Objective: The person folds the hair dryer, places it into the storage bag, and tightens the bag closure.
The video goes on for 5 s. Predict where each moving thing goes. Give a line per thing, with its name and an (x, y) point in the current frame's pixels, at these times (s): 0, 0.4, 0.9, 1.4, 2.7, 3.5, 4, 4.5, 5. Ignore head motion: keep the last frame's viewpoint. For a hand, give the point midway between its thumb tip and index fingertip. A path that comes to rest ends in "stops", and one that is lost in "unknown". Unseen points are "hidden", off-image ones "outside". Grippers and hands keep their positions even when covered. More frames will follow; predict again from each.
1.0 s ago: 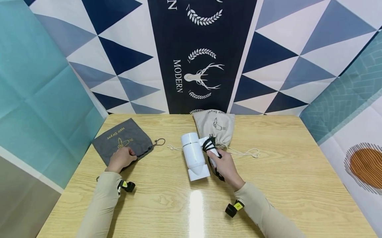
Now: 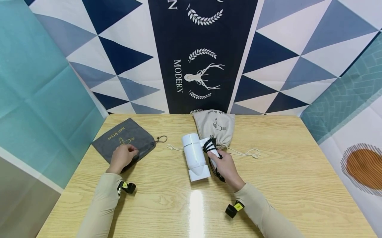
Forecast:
dark gray drawstring bag: (123, 141) (128, 143) (138, 146) (148, 149) (158, 152) (157, 150) (162, 147) (169, 144) (169, 144)
white folded hair dryer with black cord: (200, 155) (200, 155) (200, 155) (198, 157) (193, 166) stops
left hand: (144, 152) (151, 149) (162, 148) (174, 147) (185, 147) (191, 147) (196, 142) (198, 148) (191, 153)
right hand: (215, 154) (215, 154) (215, 154) (213, 156) (209, 164) (207, 165) (204, 164) (205, 163) (206, 162)

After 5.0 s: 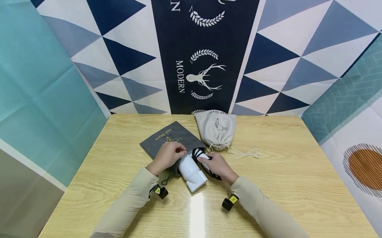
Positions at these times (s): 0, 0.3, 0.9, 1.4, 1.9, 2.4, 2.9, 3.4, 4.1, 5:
white folded hair dryer with black cord: (195, 167) (194, 166) (194, 164) (193, 160) (194, 160) (192, 158) hidden hidden hidden hidden
right hand: (208, 161) (209, 158) (214, 165) (211, 157) (214, 156) (209, 152) (198, 147) (201, 153) (209, 151) (202, 151)

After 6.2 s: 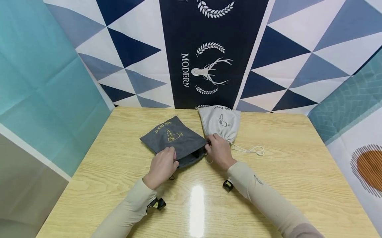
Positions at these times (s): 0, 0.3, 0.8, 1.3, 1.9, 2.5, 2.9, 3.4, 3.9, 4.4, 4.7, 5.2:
left hand: (182, 161) (176, 164) (174, 163) (173, 164) (164, 172) (153, 158) (146, 153) (152, 149) (158, 141) (145, 139) (143, 137) (154, 141)
right hand: (213, 142) (214, 141) (209, 138) (208, 146) (217, 155) (229, 148) (239, 143) (235, 138) (230, 135) (235, 134) (242, 133) (247, 153)

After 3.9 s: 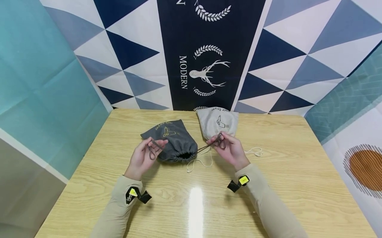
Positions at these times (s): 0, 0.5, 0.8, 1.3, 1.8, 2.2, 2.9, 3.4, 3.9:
dark gray drawstring bag: (172, 140) (170, 138) (171, 138) (177, 147) (175, 135) (176, 131) stops
left hand: (156, 142) (143, 140) (142, 138) (152, 143) (153, 135) (156, 128) (155, 129) (150, 135) (150, 136)
right hand: (228, 136) (233, 135) (240, 134) (245, 154) (225, 149) (226, 140) (236, 137) (244, 139) (244, 142)

